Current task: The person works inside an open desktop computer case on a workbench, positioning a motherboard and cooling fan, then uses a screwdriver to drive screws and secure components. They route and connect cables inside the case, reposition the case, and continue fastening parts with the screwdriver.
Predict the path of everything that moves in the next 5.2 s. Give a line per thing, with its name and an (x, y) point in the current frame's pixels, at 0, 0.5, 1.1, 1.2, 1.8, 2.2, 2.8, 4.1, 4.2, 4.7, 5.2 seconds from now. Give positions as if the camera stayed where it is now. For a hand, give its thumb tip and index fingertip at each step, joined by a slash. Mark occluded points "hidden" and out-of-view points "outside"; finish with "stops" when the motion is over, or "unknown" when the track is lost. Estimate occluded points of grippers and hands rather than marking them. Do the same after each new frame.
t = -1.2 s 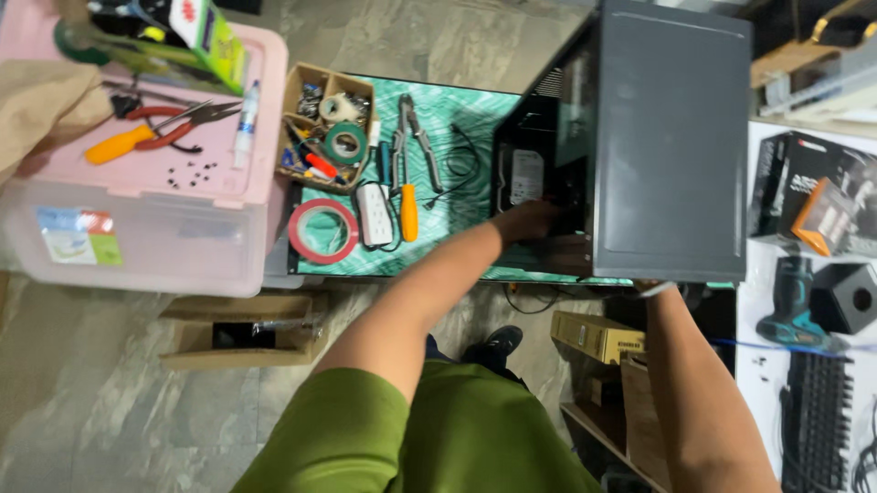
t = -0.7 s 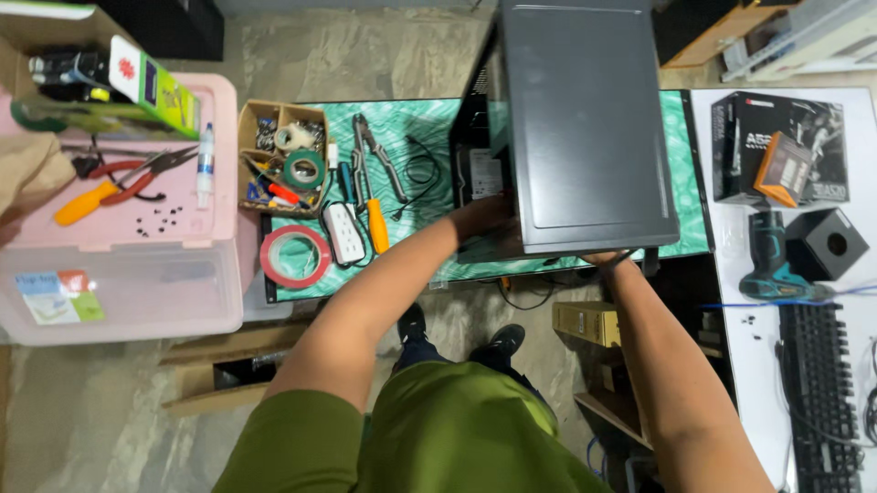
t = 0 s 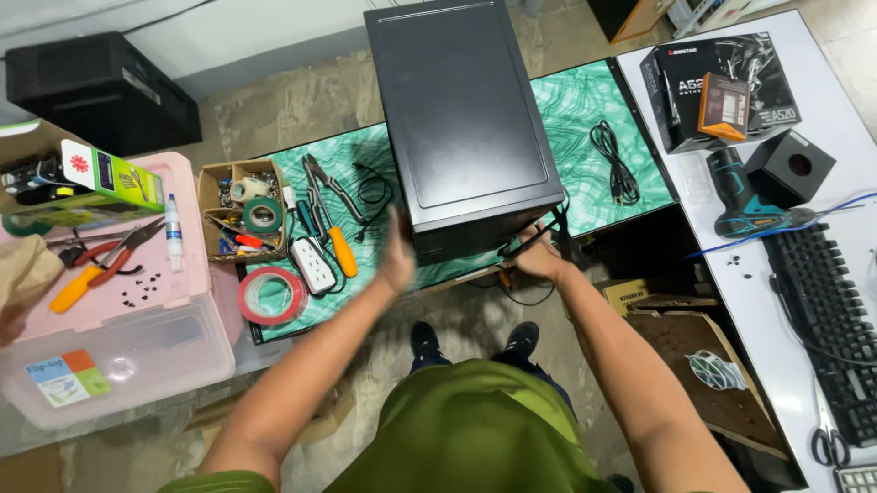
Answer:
dark gray computer case: (463, 130) (523, 126) (537, 135) (538, 136) (548, 162) (530, 159) stops
flat black cable: (537, 234) (599, 201) hidden hidden hidden hidden hidden hidden hidden hidden hidden
left hand: (402, 224)/(404, 196) (509, 229)/(508, 208) (484, 222)/(470, 206) (435, 192)/(406, 174) (443, 211)/(429, 201) (532, 213)/(529, 209) (536, 205)/(530, 176) (538, 196)/(539, 168) (536, 196)/(537, 169) (530, 187)/(526, 166) (528, 187)/(522, 173)
right hand: (501, 242)/(495, 224) (571, 180)/(549, 176) (608, 165)/(601, 159) (595, 207)/(615, 185) (573, 231)/(594, 219) (518, 256)/(528, 222) (511, 203)/(520, 185) (515, 175)/(529, 163) (516, 172)/(528, 162) (519, 170)/(518, 164) (518, 174)/(533, 160)

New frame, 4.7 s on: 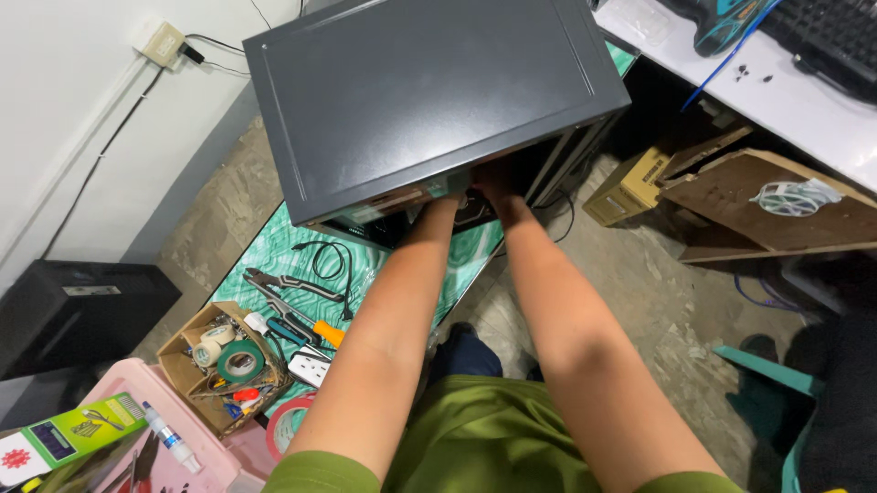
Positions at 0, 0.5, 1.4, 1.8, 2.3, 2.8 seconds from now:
flat black cable: hidden hidden (468, 221) (462, 281) (429, 217) (492, 238)
left hand: (485, 132)/(467, 113) (481, 134)/(467, 123) (467, 228)/(467, 239) (465, 254)/(488, 263) (423, 230)/(420, 232) (496, 226)/(503, 239)
right hand: (458, 126)/(454, 118) (459, 132)/(465, 104) (477, 235)/(468, 185) (459, 286)/(445, 247) (507, 236)/(499, 224) (461, 202)/(442, 170)

